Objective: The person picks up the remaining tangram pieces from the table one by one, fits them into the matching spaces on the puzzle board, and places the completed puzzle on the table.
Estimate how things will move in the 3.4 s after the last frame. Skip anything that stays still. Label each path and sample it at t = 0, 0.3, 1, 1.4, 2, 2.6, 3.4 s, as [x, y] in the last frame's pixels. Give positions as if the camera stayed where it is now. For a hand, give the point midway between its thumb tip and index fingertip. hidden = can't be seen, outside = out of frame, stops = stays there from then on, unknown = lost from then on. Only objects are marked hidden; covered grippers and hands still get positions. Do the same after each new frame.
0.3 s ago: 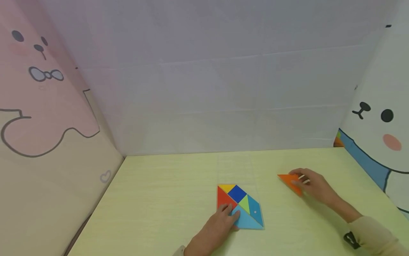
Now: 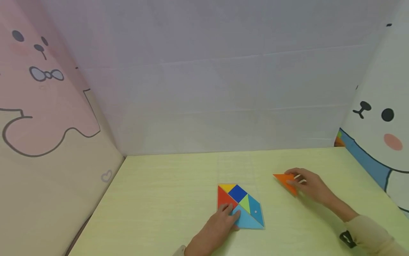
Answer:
orange triangular tangram piece: [288, 181] [282, 182] [271, 184] [265, 186] [260, 187] [255, 188] hidden
right hand: [286, 179] [280, 179] [269, 181] [263, 183] [257, 184] [252, 185] unknown

